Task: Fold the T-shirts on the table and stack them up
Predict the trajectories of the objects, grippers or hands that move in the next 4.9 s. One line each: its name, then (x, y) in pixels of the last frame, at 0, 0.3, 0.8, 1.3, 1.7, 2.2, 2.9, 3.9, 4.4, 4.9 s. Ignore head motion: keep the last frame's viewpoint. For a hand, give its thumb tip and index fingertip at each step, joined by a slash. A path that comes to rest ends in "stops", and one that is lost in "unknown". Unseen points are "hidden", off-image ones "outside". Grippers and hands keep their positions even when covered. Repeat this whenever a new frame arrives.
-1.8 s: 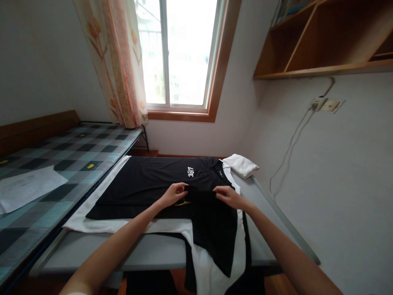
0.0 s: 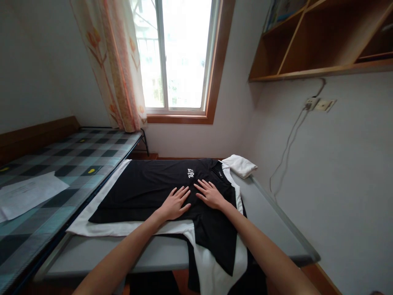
black T-shirt with LIFE logo and yellow print: (176, 184) (175, 185) (175, 185) (176, 193) (178, 199) (177, 199) (179, 198) stops
black NIKE T-shirt: (184, 216) (184, 216) (184, 216) (168, 231) (171, 244) (168, 245) stops
white T-shirt: (168, 228) (168, 228) (168, 228) (164, 247) (162, 265) (114, 186) stops
left hand: (191, 206)/(193, 192) (160, 181)/(158, 174) (137, 182)/(134, 174) (136, 191)/(132, 181) (136, 192)/(132, 184) (152, 182)/(150, 175) (150, 183)/(149, 177) (183, 168)/(181, 165) unknown
right hand: (196, 195)/(194, 185) (228, 182)/(230, 181) (225, 183)/(229, 183) (233, 196)/(238, 197) (238, 197)/(240, 186) (210, 163)/(211, 159) (207, 157)/(207, 158) (213, 173)/(215, 167) (217, 164)/(218, 160) (219, 165)/(218, 161)

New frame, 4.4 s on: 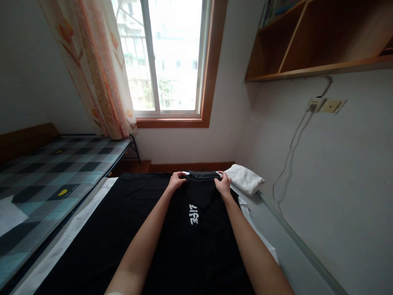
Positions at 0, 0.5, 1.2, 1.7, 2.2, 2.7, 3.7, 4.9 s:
black T-shirt with LIFE logo and yellow print: (173, 225) (174, 226) (174, 226) (175, 226) (176, 226) (176, 226) (167, 234) (164, 235)
right hand: (217, 179)/(218, 173) (219, 180)/(217, 174) (220, 180)/(217, 175) (219, 181)/(215, 176) (204, 180)/(203, 175) (197, 186)/(200, 177) (201, 197)/(200, 193) (253, 271)/(241, 265)

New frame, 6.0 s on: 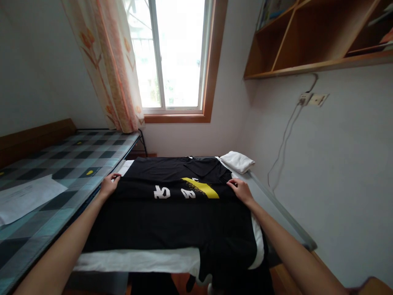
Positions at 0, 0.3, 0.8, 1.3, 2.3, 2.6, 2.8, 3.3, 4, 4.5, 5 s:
left hand: (120, 178)/(121, 177) (121, 179)/(121, 177) (120, 181)/(120, 178) (122, 180)/(121, 176) (120, 184)/(118, 181) (118, 201)/(121, 196) (114, 198)/(119, 195) (107, 205)/(111, 204) (140, 190)/(142, 189) (135, 169)/(140, 164) (139, 165)/(142, 164)
right hand: (227, 183)/(227, 185) (225, 185)/(225, 185) (187, 177)/(189, 179) (192, 176)/(194, 174) (235, 190)/(239, 194) (238, 199)/(233, 194) (238, 196)/(233, 194) (247, 198)/(241, 198) (227, 191)/(226, 191) (220, 165)/(218, 165) (218, 167)/(216, 165)

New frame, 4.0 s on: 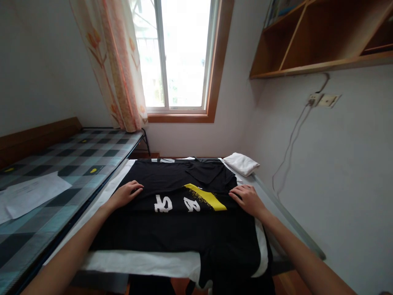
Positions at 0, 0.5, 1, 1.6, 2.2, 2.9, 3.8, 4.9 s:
left hand: (142, 191)/(144, 189) (137, 168)/(142, 164) (141, 164)/(145, 163) (122, 183)/(125, 181) (121, 195)/(124, 195) (137, 179)/(140, 175) (130, 202)/(134, 197) (123, 199)/(123, 198)
right hand: (230, 194)/(229, 194) (223, 167)/(222, 166) (221, 168)/(219, 167) (232, 186)/(230, 186) (237, 191)/(234, 192) (231, 176)/(233, 175) (236, 192)/(232, 189) (195, 186)/(194, 180)

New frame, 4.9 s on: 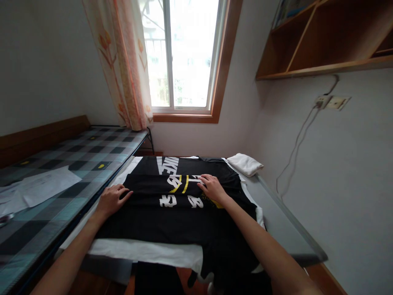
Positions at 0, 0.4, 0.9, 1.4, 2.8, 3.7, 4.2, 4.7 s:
black T-shirt with LIFE logo and yellow print: (182, 191) (182, 192) (182, 191) (182, 191) (193, 192) stops
left hand: (130, 193)/(129, 192) (156, 187)/(157, 179) (140, 182)/(141, 175) unknown
right hand: (198, 183)/(198, 178) (189, 185)/(192, 177) (216, 185)/(219, 177) stops

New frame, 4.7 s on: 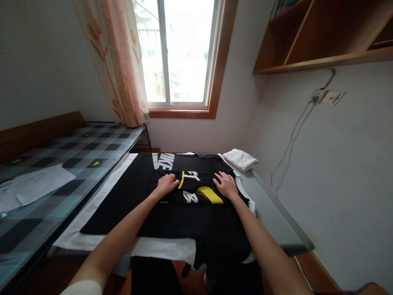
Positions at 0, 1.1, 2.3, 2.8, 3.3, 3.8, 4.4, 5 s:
black T-shirt with LIFE logo and yellow print: (191, 188) (191, 188) (191, 188) (182, 187) stops
left hand: (177, 181)/(175, 183) (178, 182)/(175, 185) (180, 184)/(178, 181) (180, 184)/(177, 182) (179, 183)/(177, 185) (189, 198)/(188, 191) (183, 199)/(185, 199) (191, 197)/(189, 178)
right hand: (214, 180)/(215, 174) (230, 177)/(234, 176) unknown

